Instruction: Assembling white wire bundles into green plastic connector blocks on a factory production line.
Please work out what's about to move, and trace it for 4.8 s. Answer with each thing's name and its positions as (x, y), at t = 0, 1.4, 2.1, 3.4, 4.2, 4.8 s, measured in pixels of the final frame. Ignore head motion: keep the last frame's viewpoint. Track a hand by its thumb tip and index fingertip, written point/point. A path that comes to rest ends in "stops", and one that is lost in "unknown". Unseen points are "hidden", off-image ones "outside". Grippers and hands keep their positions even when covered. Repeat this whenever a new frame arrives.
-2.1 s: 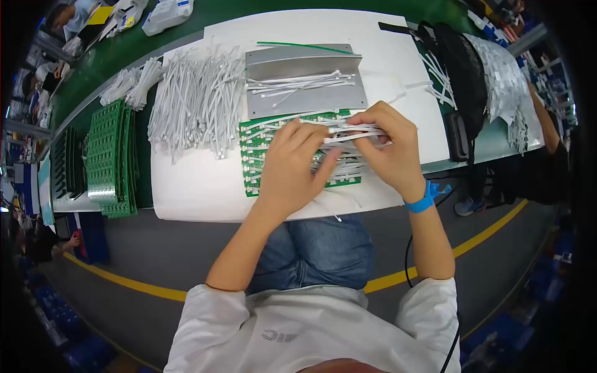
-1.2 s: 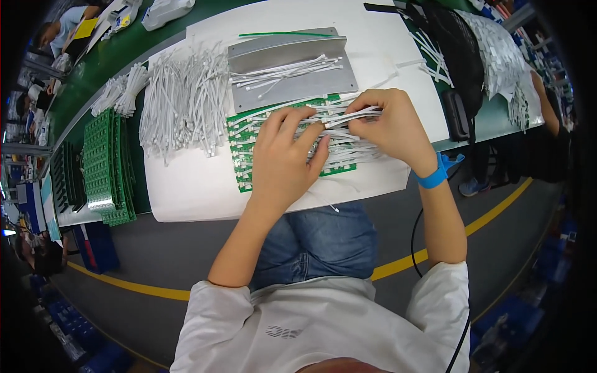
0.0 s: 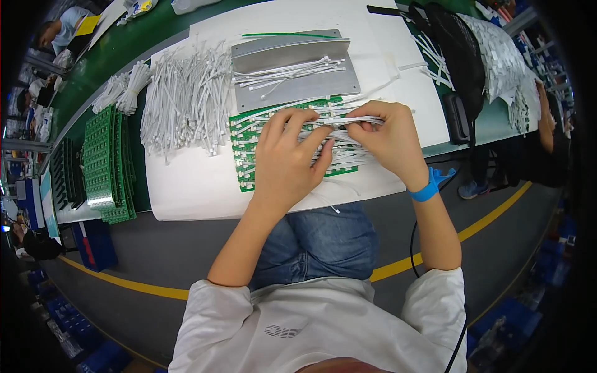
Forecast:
small bunch of white wires: (355, 120) (349, 120) stops

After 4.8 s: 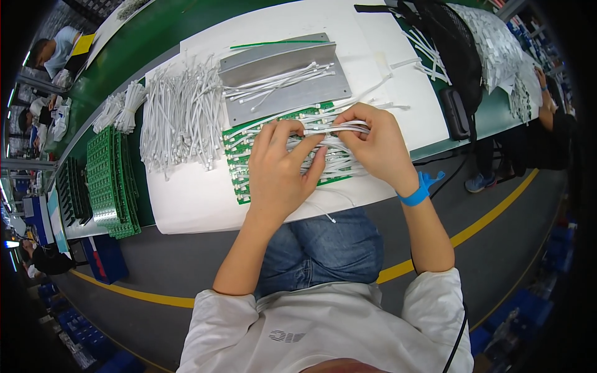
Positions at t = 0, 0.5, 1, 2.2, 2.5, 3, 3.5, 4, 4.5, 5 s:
small bunch of white wires: (340, 128) (341, 123) (376, 83) (349, 120) (350, 127) (355, 144) (361, 120) (362, 142) (354, 139) (353, 135)
left hand: (317, 150)/(320, 137) (319, 151)/(321, 136) (321, 151)/(321, 137) (322, 152)/(320, 138) (324, 154)/(324, 141) (332, 175)/(322, 155) (340, 192)/(325, 151) (339, 194)/(327, 150) (337, 184)/(327, 150) (333, 189)/(328, 152)
right hand: (342, 130)/(340, 123) (338, 126)/(342, 119) (376, 92)/(383, 92) (348, 128)/(354, 121) (349, 138)/(352, 128) (354, 155)/(353, 145) (360, 132)/(365, 137) (351, 142)/(354, 141) (348, 150)/(352, 142) (347, 145)/(350, 141)

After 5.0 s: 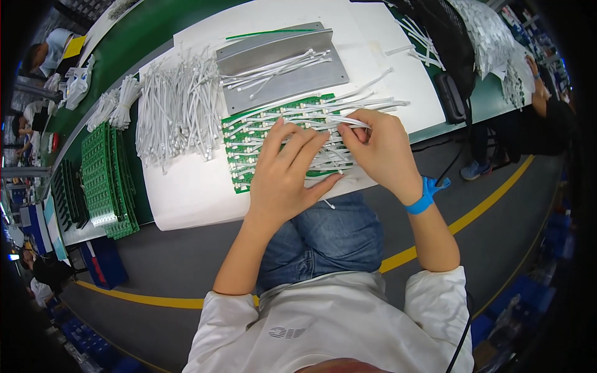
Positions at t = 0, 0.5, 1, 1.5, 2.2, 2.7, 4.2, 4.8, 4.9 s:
small bunch of white wires: (350, 120) (344, 118) (338, 119) (360, 94) (354, 131) (353, 135) (357, 137) (450, 133) (446, 164)
left hand: (332, 174)/(326, 137) (332, 172)/(324, 135) (332, 171)/(325, 135) (328, 171)/(324, 141) (326, 172)/(323, 148) (326, 172)/(321, 148) (329, 175)/(326, 150) (316, 156)/(316, 116) (274, 112)/(270, 88)
right hand: (345, 130)/(347, 127) (344, 131)/(347, 134) (340, 130)/(343, 127) (370, 104)/(372, 99) (357, 140)/(363, 136) (348, 142)/(354, 137) (351, 139)/(356, 138) (454, 137)/(446, 138) (453, 172)/(445, 169)

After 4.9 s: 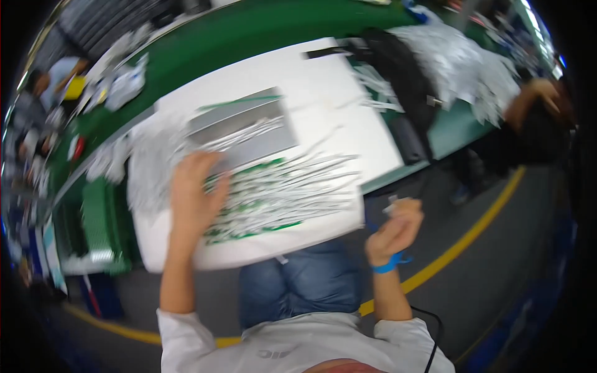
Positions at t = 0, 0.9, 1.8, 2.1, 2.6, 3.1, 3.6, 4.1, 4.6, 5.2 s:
small bunch of white wires: (392, 207) (319, 272) (398, 198) (356, 171) (331, 202) (317, 220) (305, 223) (293, 226) (293, 229) (297, 224)
left hand: (224, 178)/(218, 159) (182, 137)/(185, 130) (305, 155)/(329, 147) (333, 180)/(348, 158) (253, 188)/(251, 179) (266, 220)/(273, 205) (272, 223)/(276, 207) (265, 226)/(273, 210) (264, 228)/(275, 210) (265, 221)/(280, 190)
right hand: (399, 215)/(393, 212) (324, 271)/(324, 269) (397, 206)/(403, 200) (350, 181)/(348, 176) (320, 203)/(324, 203) (307, 218)/(312, 210) (307, 227)/(307, 218) (299, 231)/(296, 224) (305, 230)/(294, 223) (305, 225)/(297, 217)

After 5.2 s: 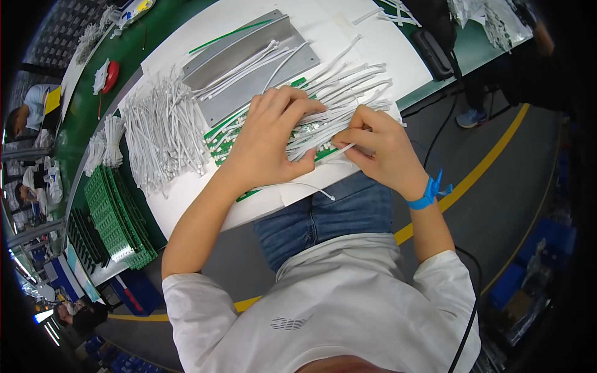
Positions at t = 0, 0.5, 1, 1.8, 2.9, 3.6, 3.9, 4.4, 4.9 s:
red and white plastic component: (106, 76) (106, 76) (106, 76) (106, 76) (86, 72) (91, 12) (525, 44) (539, 66) (521, 33)
left hand: (304, 152)/(320, 112) (306, 152)/(319, 105) (307, 151)/(315, 107) (309, 139)/(302, 102) (90, 80)/(80, 62) (95, 29)/outside (402, 104)/(452, 8) (420, 159)/(453, 103) (270, 155)/(233, 129)
right hand: (350, 151)/(342, 142) (342, 154)/(339, 148) (360, 144)/(352, 138) (382, 10)/(377, 15) (244, 73)/(214, 56) (388, 103)/(386, 93) (431, 109)/(436, 68) (521, 92)/(508, 77) (524, 45)/(517, 39)

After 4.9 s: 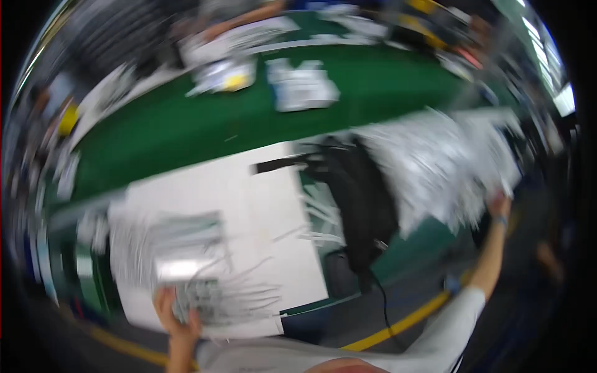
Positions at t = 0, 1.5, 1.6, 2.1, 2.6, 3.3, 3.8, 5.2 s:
green circuit board panel with white wires: (196, 300) (196, 300) (196, 300) (201, 314) (179, 274) (138, 232) (139, 222) (117, 229)
left hand: (193, 306)/(173, 290) (218, 318)/(199, 287) (230, 330)/(206, 292) (218, 331)/(199, 294) (170, 306)/(183, 262) (107, 227)/(136, 224) (108, 225)/(134, 210) (103, 251)/(109, 209)
right hand: (507, 193)/(501, 187) (247, 213)/(247, 212) (270, 206)/(270, 205) (307, 206)/(296, 203) (230, 335)/(237, 319) (196, 247)/(198, 219) (172, 267)/(176, 231) (187, 260)/(181, 227)

